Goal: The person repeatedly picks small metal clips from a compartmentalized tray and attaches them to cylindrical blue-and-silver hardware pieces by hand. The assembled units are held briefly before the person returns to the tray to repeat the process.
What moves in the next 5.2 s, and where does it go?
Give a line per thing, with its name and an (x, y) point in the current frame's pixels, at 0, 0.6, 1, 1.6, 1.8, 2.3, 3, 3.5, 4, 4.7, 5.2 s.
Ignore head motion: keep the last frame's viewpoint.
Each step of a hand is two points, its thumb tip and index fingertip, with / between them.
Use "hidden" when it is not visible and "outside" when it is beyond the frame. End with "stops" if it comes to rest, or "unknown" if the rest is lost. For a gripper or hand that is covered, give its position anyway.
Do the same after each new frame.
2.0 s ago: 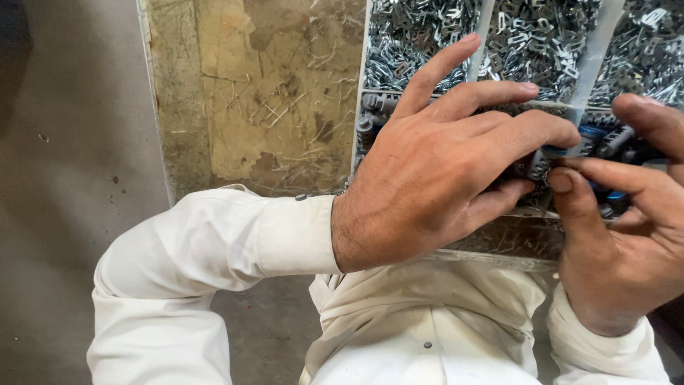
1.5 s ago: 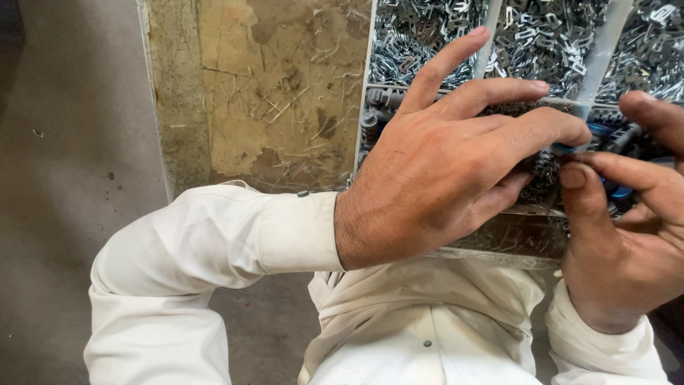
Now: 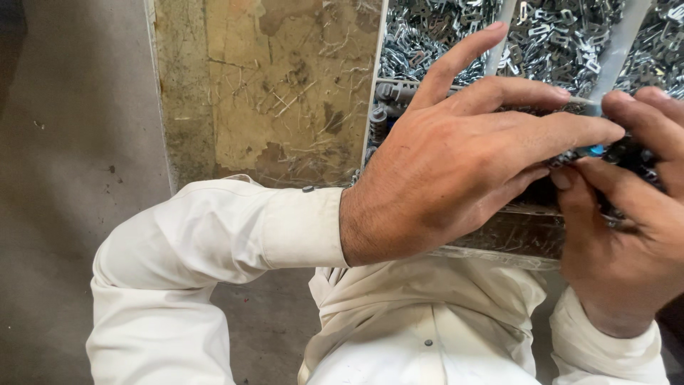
grey lock cylinder with blue cap: (574, 155) (568, 161) (567, 168) (570, 164) (570, 161) (584, 173) (564, 164) (565, 166) (568, 160) (610, 310) (493, 319)
left hand: (547, 165)/(611, 121) (545, 186)/(607, 127) (540, 197)/(604, 141) (543, 188)/(613, 129) (538, 189)/(611, 127) (540, 190)/(619, 152) (541, 187)/(607, 123) (541, 190)/(605, 136) (531, 171)/(597, 132) (581, 315)/(642, 305) (487, 342)/(500, 305)
right hand: (560, 181)/(569, 162) (582, 175)/(594, 171) (569, 178)/(596, 175) (569, 168)/(587, 158) (578, 177)/(594, 167) (577, 194)/(591, 186) (558, 177)/(583, 167) (567, 184)/(584, 179) (593, 186)/(580, 172) outside unknown

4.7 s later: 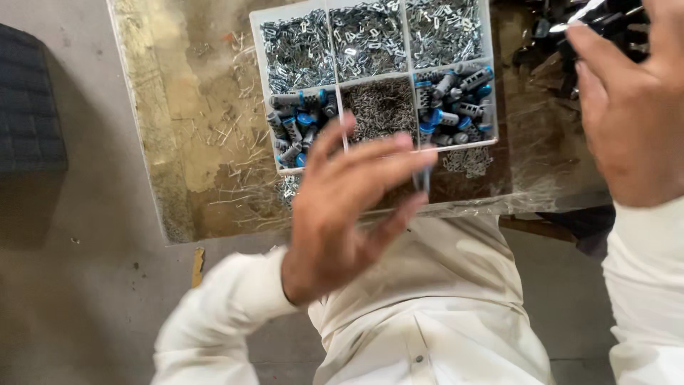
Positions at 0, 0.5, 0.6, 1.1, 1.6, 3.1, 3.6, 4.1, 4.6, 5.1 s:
grey lock cylinder with blue cap: (424, 178) (426, 264) (424, 264) (417, 254) (398, 236) (404, 230) stops
bunch of black-headed keys: hidden hidden (630, 127) (463, 131) (473, 133) stops
small flat metal clip: hidden hidden hidden hidden hidden hidden hidden (470, 172) (446, 203) (424, 232)
left hand: (423, 195)/(425, 159) (427, 286)/(427, 251) (424, 285)/(426, 250) (419, 274)/(418, 237) (401, 256)/(396, 218) (408, 251)/(400, 213) (410, 254)/(407, 216) (415, 255)/(412, 218) (415, 252)/(411, 216) (411, 251)/(406, 214)

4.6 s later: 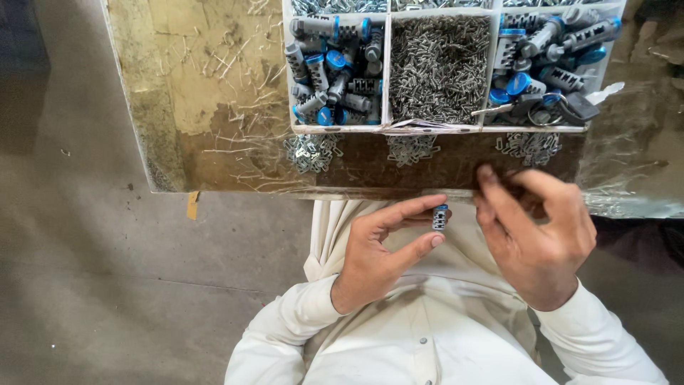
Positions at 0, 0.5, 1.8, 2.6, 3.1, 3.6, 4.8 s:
grey lock cylinder with blue cap: (439, 217) (436, 218) (430, 215) (402, 211) (352, 204) (407, 215) (404, 209)
small flat metal clip: (486, 191) (453, 221) hidden hidden hidden hidden hidden
small flat metal clip: hidden hidden hidden hidden (368, 194) (414, 223) hidden
left hand: (438, 241)/(440, 199) (435, 241)/(436, 197) (428, 240)/(427, 193) (402, 236)/(396, 191) (360, 224)/(345, 184) (410, 239)/(406, 192) (408, 235)/(402, 188)
right hand: (489, 199)/(493, 181) (462, 226)/(470, 215) (449, 215)/(457, 199) (420, 212)/(410, 192) (382, 202)/(375, 187) (422, 223)/(427, 210) (452, 187)/(447, 166)

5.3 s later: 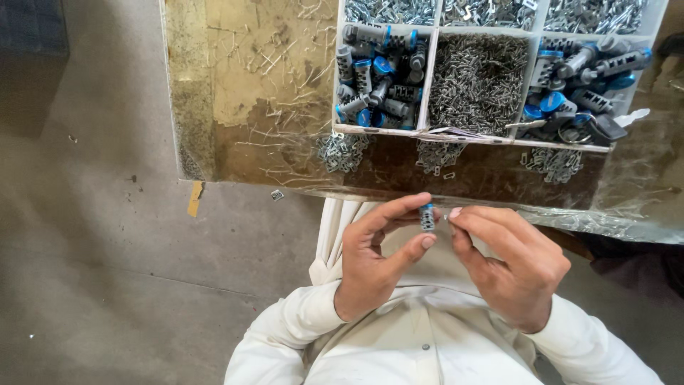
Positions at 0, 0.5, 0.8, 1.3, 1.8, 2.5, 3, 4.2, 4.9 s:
grey lock cylinder with blue cap: (426, 218) (441, 227) (443, 223) (430, 222) (437, 224) (449, 227) (437, 235) hidden hidden
grey lock cylinder with blue cap: (351, 108) (351, 108) (351, 108) (351, 108) (351, 108) (351, 108) (351, 108) (354, 105) (459, 235)
bunch of black-headed keys: (579, 127) (579, 127) (579, 127) (579, 127) (579, 127) (579, 127) (579, 128) (542, 162) hidden
small flat metal clip: (447, 216) (448, 235) hidden hidden hidden hidden hidden hidden hidden
small flat metal clip: (449, 175) (449, 175) (449, 175) (462, 204) (442, 236) hidden hidden hidden hidden
left hand: (431, 242)/(425, 197) (442, 247)/(440, 204) (440, 247)/(442, 205) (434, 246)/(430, 200) (438, 247)/(436, 203) (438, 248)/(441, 210) (433, 249)/(435, 222) (351, 133)/(341, 100) (430, 244)/(451, 226)
right hand: (458, 231)/(463, 216) (456, 237)/(464, 227) (453, 237)/(455, 222) (468, 206)/(471, 194) (453, 239)/(457, 223) (458, 234)/(467, 210) (569, 154)/(587, 134) (508, 242)/(498, 196) (480, 243)/(471, 204)

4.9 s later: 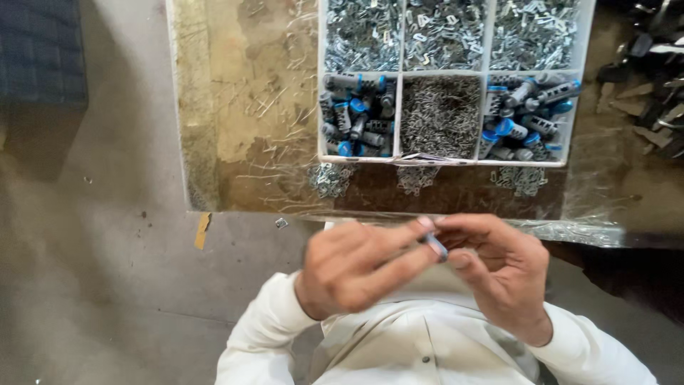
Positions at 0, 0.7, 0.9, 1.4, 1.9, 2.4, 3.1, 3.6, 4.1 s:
grey lock cylinder with blue cap: (435, 246) (439, 228) (441, 129) (452, 118) (457, 118) (451, 120) (456, 126) stops
left hand: (408, 254)/(424, 237) (439, 235)/(439, 196) (431, 157)/(433, 105) (440, 131)/(458, 84) (440, 136)/(455, 89) (438, 132)/(454, 84) (443, 143)/(458, 93) (445, 144)/(453, 93) (441, 139)/(455, 89)
right hand: (455, 253)/(447, 218) (458, 229)/(463, 206) (468, 146)/(482, 114) (461, 137)/(473, 119) (468, 145)/(477, 128) (466, 138)/(481, 127) (465, 124)/(481, 125) (460, 126)/(478, 125) (465, 124)/(480, 124)

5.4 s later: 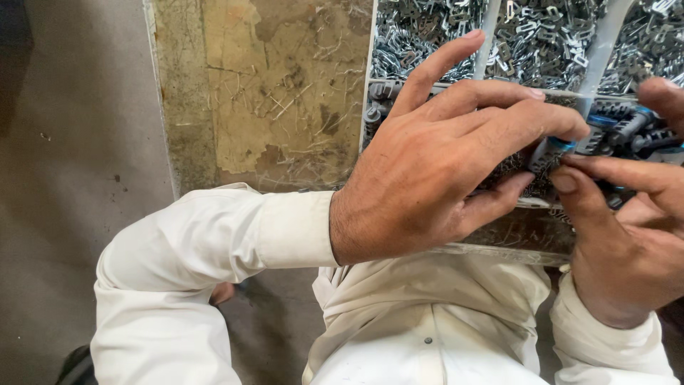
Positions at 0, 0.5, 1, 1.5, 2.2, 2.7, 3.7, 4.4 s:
grey lock cylinder with blue cap: (548, 156) (548, 160) (544, 159) (544, 155) (546, 160) (545, 151) (494, 336) (480, 304)
bunch of black-headed keys: hidden hidden hidden hidden hidden hidden outside (628, 194)
left hand: (525, 181)/(581, 126) (525, 187)/(581, 133) (520, 183)/(579, 134) (520, 183)/(573, 124) (522, 185)/(579, 131) (519, 173)/(578, 129) (488, 351)/(496, 317) (477, 328)/(485, 284)
right hand: (546, 176)/(577, 162) (548, 170)/(579, 165) (535, 179)/(560, 168) (554, 170)/(570, 167) (549, 166)/(580, 161) (587, 173)/(570, 161) outside (634, 193)/(649, 198)

